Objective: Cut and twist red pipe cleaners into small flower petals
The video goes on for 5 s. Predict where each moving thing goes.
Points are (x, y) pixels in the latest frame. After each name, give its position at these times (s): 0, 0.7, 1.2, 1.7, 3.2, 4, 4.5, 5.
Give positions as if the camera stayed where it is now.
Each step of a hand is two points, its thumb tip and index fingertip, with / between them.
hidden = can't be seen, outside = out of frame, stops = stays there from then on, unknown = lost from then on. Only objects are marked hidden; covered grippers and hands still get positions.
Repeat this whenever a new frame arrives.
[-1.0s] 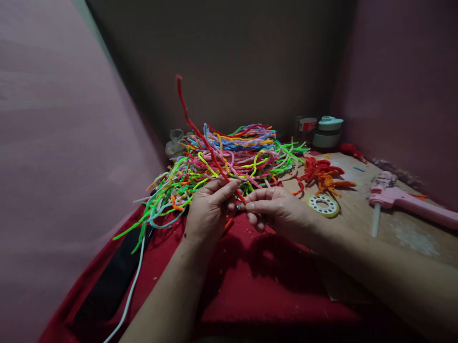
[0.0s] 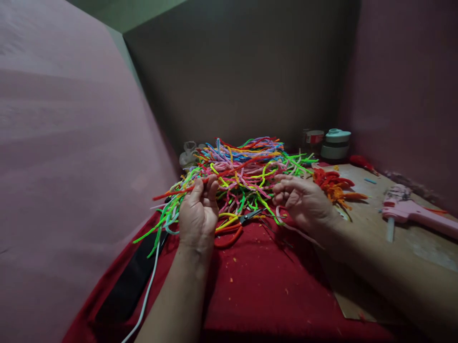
red pipe cleaner: (223, 173) (262, 202) (256, 197) (248, 192) (235, 190) (236, 192) (236, 196) (244, 201)
left hand: (202, 183)/(201, 181) (259, 199)/(258, 201) (257, 195)/(254, 196) (261, 199)/(261, 196) (253, 193)/(250, 204) (258, 200)/(254, 210) (251, 196)/(247, 203) (256, 200)/(253, 207)
right hand: (280, 185)/(278, 179) (264, 189)/(265, 200) (257, 208)/(263, 222) (258, 214)/(261, 228) (254, 214)/(257, 224) (257, 213)/(264, 224) (258, 215)/(268, 227) (257, 211)/(258, 221)

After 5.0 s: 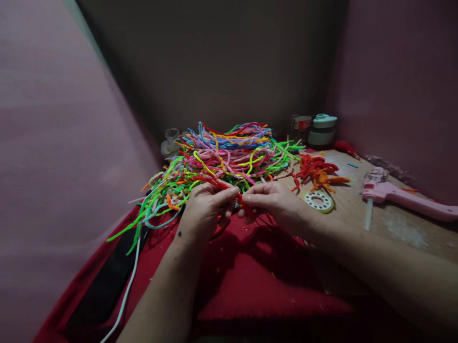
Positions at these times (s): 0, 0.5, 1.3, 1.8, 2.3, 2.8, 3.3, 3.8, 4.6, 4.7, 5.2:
red pipe cleaner: (228, 190) (228, 187) (243, 186) (246, 188) (236, 190) (241, 190) (241, 195) (238, 191) (244, 195) (243, 194) (240, 200)
left hand: (240, 188)/(238, 195) (242, 187)/(240, 200) (240, 196)/(246, 193) (239, 198)/(240, 199) (242, 204)/(238, 210) (237, 193)/(234, 189) (243, 204)/(236, 211) (239, 193)/(233, 201) (240, 198)/(240, 206) stops
right hand: (242, 200)/(243, 210) (242, 202)/(243, 208) (248, 198)/(251, 203) (247, 200)/(253, 205) (250, 202)/(251, 209) (248, 197)/(247, 203) (245, 206)/(247, 214) (241, 205)/(242, 211) (245, 203)/(245, 211) (247, 198)/(249, 209) (242, 203)/(243, 212)

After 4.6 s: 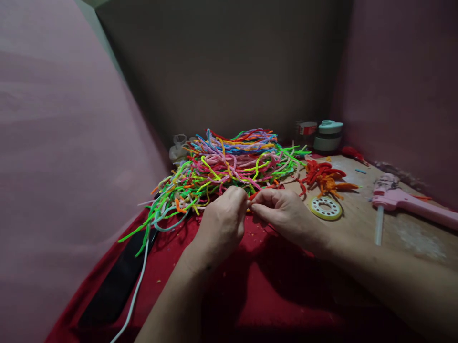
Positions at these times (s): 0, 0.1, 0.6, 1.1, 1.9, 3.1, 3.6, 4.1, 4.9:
red pipe cleaner: (250, 200) (250, 199) (247, 205) (247, 205) (250, 207) (248, 208) (250, 203) (260, 187) (265, 185)
left hand: (247, 203)/(247, 211) (245, 202)/(244, 210) (246, 203)/(244, 213) (245, 198)/(245, 205) (254, 199)/(251, 206) (244, 196)/(244, 204) (250, 198)/(247, 208) (256, 192)/(254, 199) (260, 209)/(271, 204)
right hand: (252, 208)/(251, 216) (254, 203)/(255, 213) (249, 208)/(250, 216) (248, 214)/(247, 219) (247, 216)/(251, 224) (246, 212)/(255, 225) (242, 212)/(249, 223) (256, 189)/(256, 190) (261, 187)/(264, 187)

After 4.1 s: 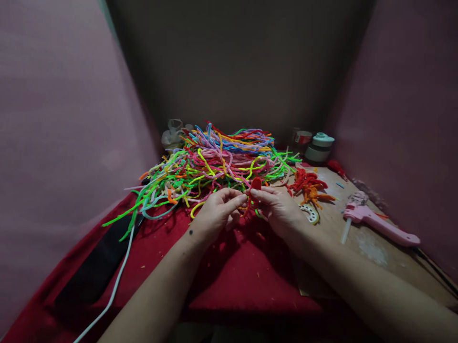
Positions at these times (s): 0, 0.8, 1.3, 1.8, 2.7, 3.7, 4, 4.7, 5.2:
red pipe cleaner: (254, 191) (258, 189) (252, 192) (248, 197) (250, 195) (249, 196) (251, 198) (252, 205) (254, 199)
left hand: (249, 195)/(246, 200) (251, 210)/(262, 207) (250, 208)/(261, 208) (244, 207)/(251, 207) (250, 210)/(254, 203) (251, 207)/(243, 205) (253, 207)/(246, 205) (251, 214)/(250, 208) (253, 206)/(248, 212)
right hand: (250, 192)/(249, 192) (254, 190)/(257, 190) (253, 198)/(257, 200) (249, 207)/(253, 204) (251, 208)/(253, 206) (246, 202)/(252, 208) (248, 199)/(253, 204) (251, 190)/(257, 198) (249, 193)/(254, 197)

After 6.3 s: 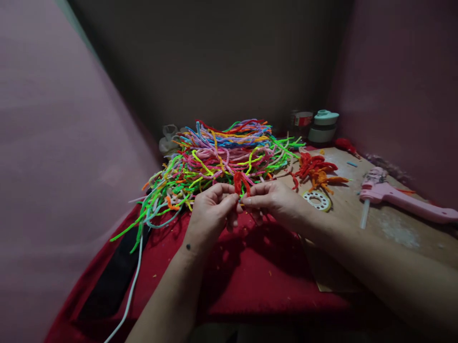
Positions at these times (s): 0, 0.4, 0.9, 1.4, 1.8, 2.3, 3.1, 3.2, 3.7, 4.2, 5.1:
red pipe cleaner: (240, 185) (243, 184) (243, 186) (243, 186) (243, 186) (246, 189) (248, 190) (244, 187) (242, 186) (249, 196) (251, 192)
left hand: (243, 195)/(237, 195) (247, 197)/(240, 196) (251, 199)/(242, 200) (250, 198)/(242, 196) (249, 196)/(242, 193) (249, 196)/(246, 195) (253, 198)/(246, 199) (250, 197)/(244, 195) (246, 197)/(243, 193) (252, 203)/(249, 201) (255, 202)/(252, 213)
right hand: (243, 203)/(250, 209) (246, 190)/(255, 191) (246, 192)/(251, 195) (243, 196)/(250, 199) (245, 195)/(248, 202) (249, 198)/(251, 196) (248, 196)/(251, 197) (248, 196)/(249, 198) (249, 188)/(253, 200) (250, 187)/(245, 185) (249, 186)/(258, 192)

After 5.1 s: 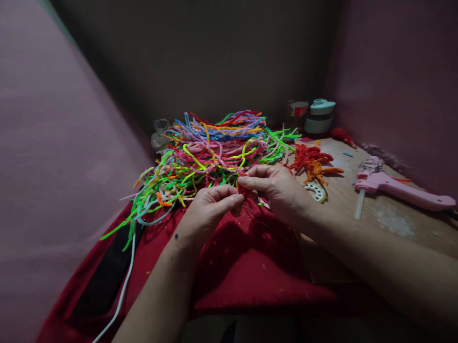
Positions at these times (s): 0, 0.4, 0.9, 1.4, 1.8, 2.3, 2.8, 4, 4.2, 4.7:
red pipe cleaner: (242, 186) (239, 179) (231, 187) (235, 194) (235, 195) (238, 200) (237, 199) (235, 195) (235, 192) (238, 185)
left hand: (246, 196)/(244, 207) (239, 188)/(238, 201) (232, 187)/(234, 181) (235, 192)/(235, 190) (234, 192)/(233, 188) (237, 197)/(241, 196) (237, 190)/(236, 196) (234, 189)/(232, 193) (237, 186)/(232, 191) (243, 186)/(237, 193)
right hand: (239, 180)/(249, 185) (240, 176)/(244, 182) (232, 195)/(235, 204) (234, 202)/(238, 212) (233, 202)/(233, 210) (230, 205)/(242, 210) (229, 206)/(243, 213) (230, 205)/(247, 207) (233, 202)/(245, 208) (237, 198)/(248, 203)

